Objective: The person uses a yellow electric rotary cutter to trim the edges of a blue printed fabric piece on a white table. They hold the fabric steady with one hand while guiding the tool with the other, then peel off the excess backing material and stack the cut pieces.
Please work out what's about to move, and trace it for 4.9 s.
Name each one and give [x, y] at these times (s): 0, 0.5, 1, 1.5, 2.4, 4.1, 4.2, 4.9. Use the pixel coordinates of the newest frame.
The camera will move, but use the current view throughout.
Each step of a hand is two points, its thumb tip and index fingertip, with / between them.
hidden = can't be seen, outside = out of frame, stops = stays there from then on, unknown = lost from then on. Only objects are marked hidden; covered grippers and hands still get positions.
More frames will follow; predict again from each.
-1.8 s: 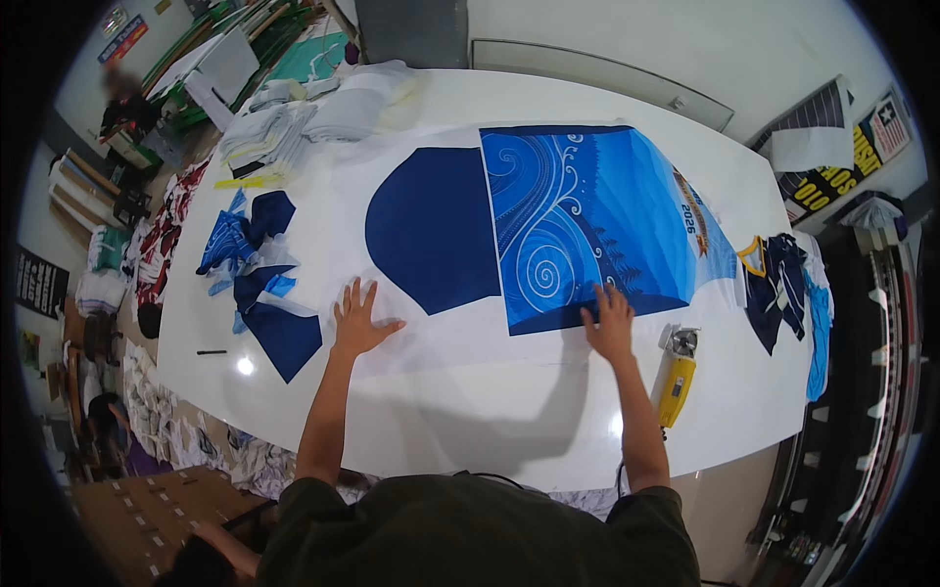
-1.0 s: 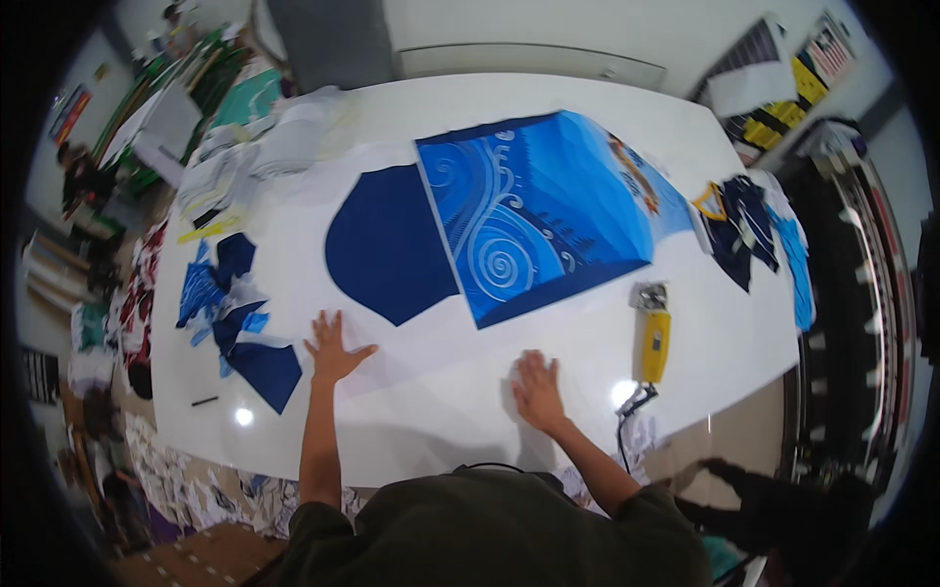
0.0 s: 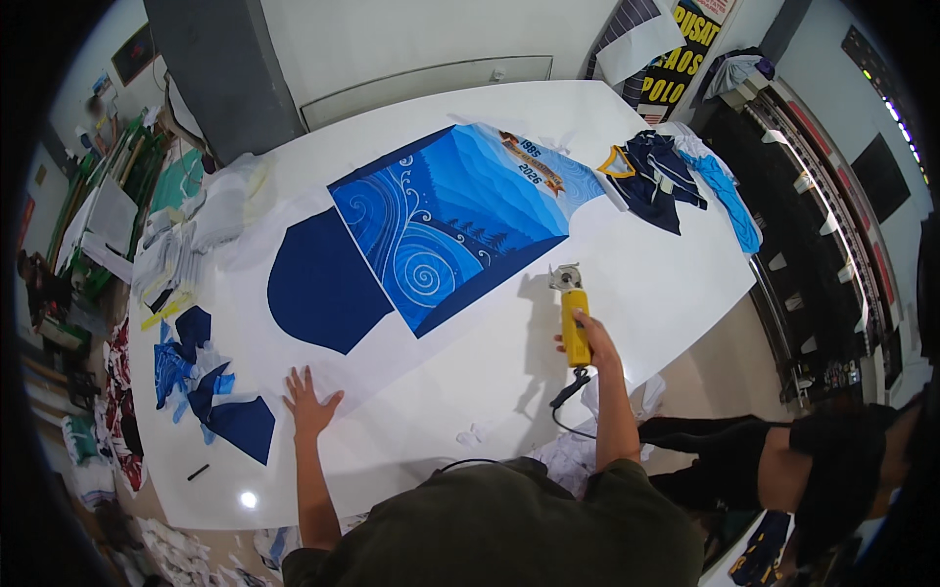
yellow electric rotary cutter: [574, 316] [481, 404] [448, 373] [429, 339] [393, 283] [342, 192] [341, 192] [377, 176]
white fabric with navy sleeve print: [323, 282] [320, 293] hidden hidden [321, 295] hidden hidden [297, 374]
left hand: [341, 396]/[306, 369] [355, 415]/[308, 380] unknown
right hand: [573, 309]/[565, 318] [497, 429]/[508, 396] [461, 398]/[475, 371] [443, 362]/[456, 340] [408, 305]/[421, 283] [349, 208]/[365, 190] [348, 206]/[364, 188] [380, 191]/[397, 188]

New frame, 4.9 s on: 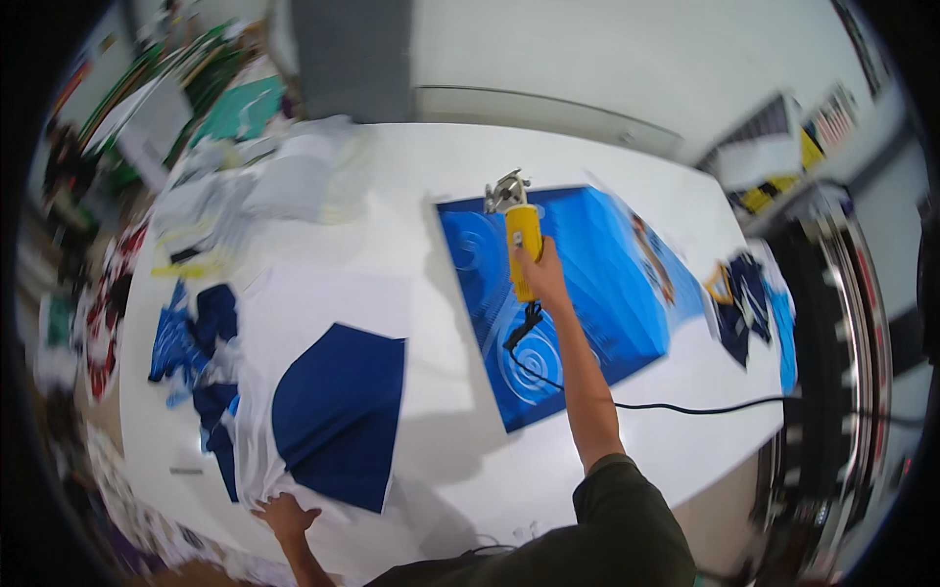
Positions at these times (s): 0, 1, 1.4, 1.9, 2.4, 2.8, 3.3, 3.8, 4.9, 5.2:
yellow electric rotary cutter: [521, 232] [666, 488] [671, 488] [644, 474] [604, 525] [604, 537] [602, 523] [607, 507] [603, 404] [600, 369]
blue printed jersey panel: [576, 293] [537, 356] [529, 341] [515, 327] [481, 370] [478, 385] [476, 388] [474, 382] stops
white fabric with navy sleeve print: [333, 404] hidden hidden [303, 420] stops
left hand: [322, 503]/[280, 478] [532, 292]/[532, 274] [553, 257]/[549, 233] [491, 384]/[470, 334] [461, 490]/[412, 439] [531, 496]/[520, 440] [528, 504]/[515, 445] [530, 505]/[518, 446] unknown
right hand: [517, 249]/[530, 248] [656, 501]/[662, 495] [662, 499]/[664, 496] [634, 494]/[651, 480] [596, 549]/[621, 530] [596, 559]/[620, 541] [594, 546]/[617, 527] [598, 530]/[617, 515] [598, 428]/[616, 417] [596, 393]/[614, 382]

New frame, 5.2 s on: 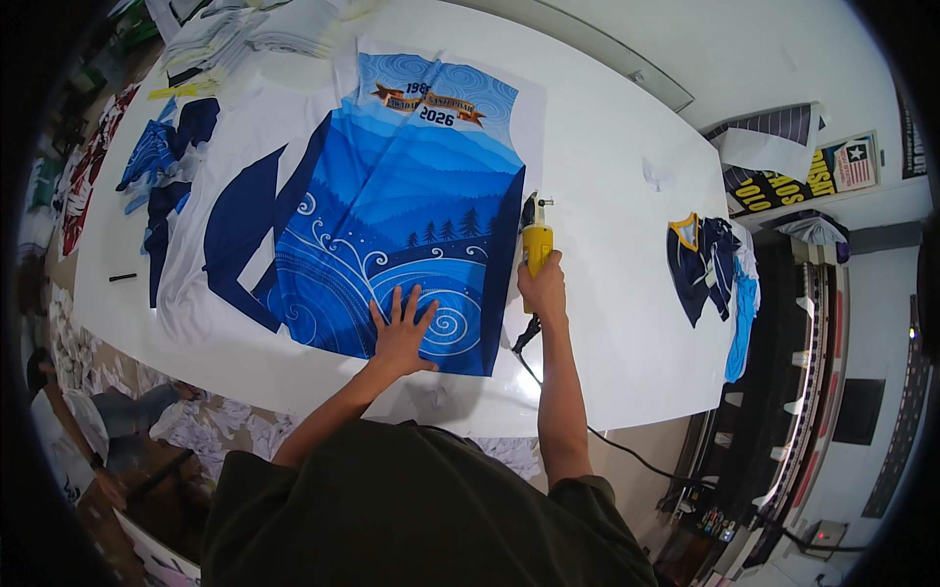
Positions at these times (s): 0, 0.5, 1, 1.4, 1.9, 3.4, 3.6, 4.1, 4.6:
yellow electric rotary cutter: [536, 242] [543, 191] [549, 204] [551, 202] [546, 193] [540, 128] [541, 122] [561, 122] [604, 255]
blue printed jersey panel: [407, 217] [406, 214] [402, 221] [403, 222] [404, 223] [411, 215] [408, 215] [397, 217] [381, 203]
left hand: [433, 373]/[435, 303] [433, 376]/[435, 306] [408, 386]/[415, 317] unknown
right hand: [525, 265]/[548, 261] [530, 210]/[554, 207] [551, 228]/[568, 215] [558, 228]/[571, 209] [552, 217]/[565, 199] [527, 141]/[554, 141] [528, 132]/[556, 134] [548, 134]/[571, 138] [587, 270]/[611, 268]

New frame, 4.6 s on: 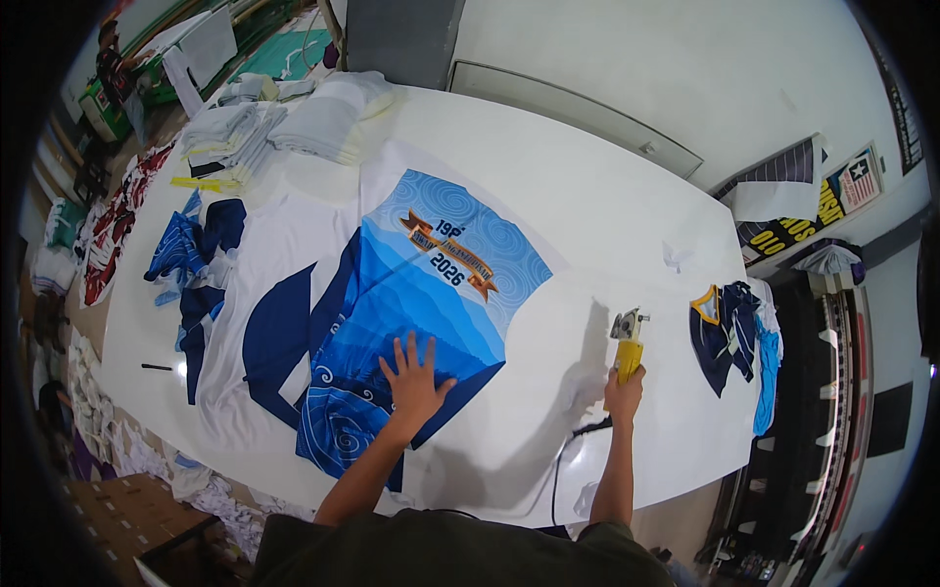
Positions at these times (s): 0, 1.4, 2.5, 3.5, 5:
yellow electric rotary cutter: [629, 352] [539, 448] [530, 370] [525, 385] [519, 342]
blue printed jersey panel: [414, 323] [390, 378] [384, 377] [383, 380] [380, 388]
left hand: [448, 385]/[425, 346] [412, 463]/[395, 404] [402, 466]/[384, 403] [389, 472]/[375, 408] [396, 476]/[381, 412]
right hand: [612, 370]/[635, 363] [534, 474]/[556, 453] [532, 399]/[550, 377] [534, 412]/[546, 386] [515, 367]/[537, 348]

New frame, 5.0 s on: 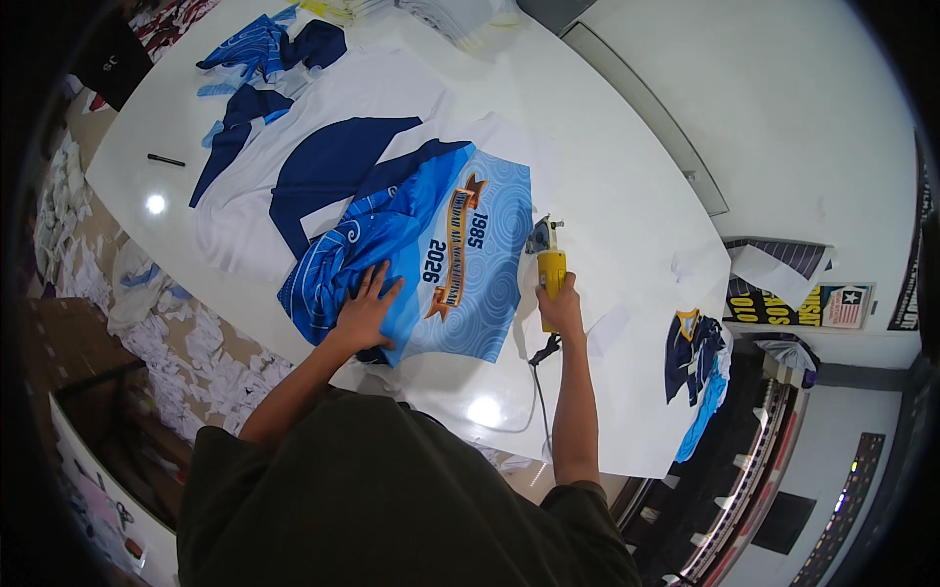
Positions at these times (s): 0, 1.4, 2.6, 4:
yellow electric rotary cutter: [551, 267] [548, 162] [635, 390] [549, 423]
blue printed jersey panel: [411, 257] [413, 253] [525, 348] [491, 203]
left hand: [388, 353]/[402, 281] [378, 357]/[396, 293] [554, 286]/[563, 266] [511, 372]/[529, 353]
right hand: [540, 287]/[562, 280] [541, 181]/[562, 176] [630, 401]/[634, 398] [535, 437]/[550, 432]

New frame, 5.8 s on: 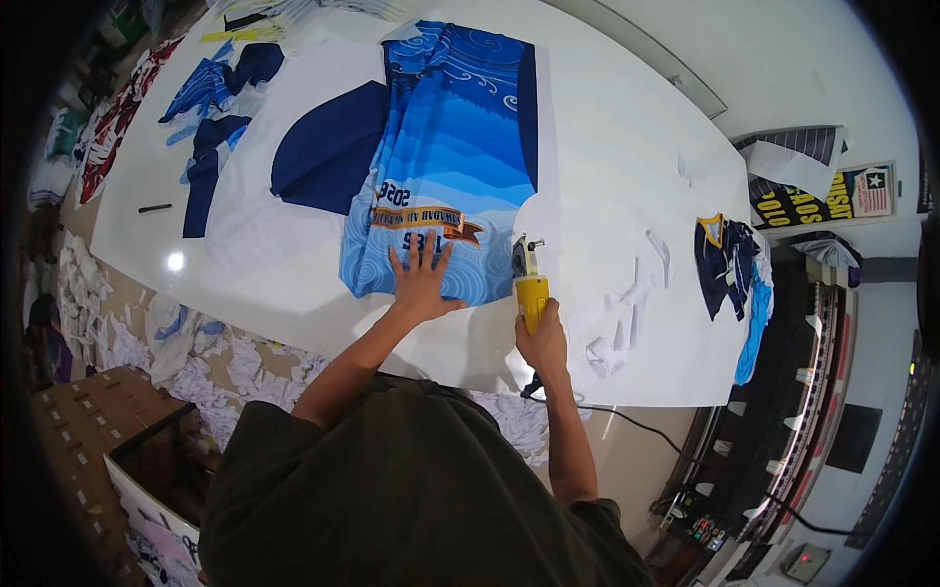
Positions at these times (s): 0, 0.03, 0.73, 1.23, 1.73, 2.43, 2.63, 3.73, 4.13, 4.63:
yellow electric rotary cutter: [530, 292] [531, 291] [531, 252] [539, 233] [559, 218] [531, 250] [530, 245] [548, 156] [552, 131] [555, 103]
left hand: [461, 307]/[446, 244] [461, 307]/[446, 244] [441, 287]/[440, 231] [440, 291]/[444, 234] [435, 289]/[441, 234] [390, 300]/[403, 231] [389, 300]/[402, 230] [386, 303]/[399, 235] stops
right hand: [521, 319]/[547, 305] [520, 317]/[546, 303] [515, 275]/[542, 272] [518, 245]/[546, 252] [539, 224]/[569, 237] [514, 275]/[542, 271] [515, 268]/[542, 265] [535, 175]/[560, 174] [541, 147]/[565, 146] [543, 117]/[568, 116]

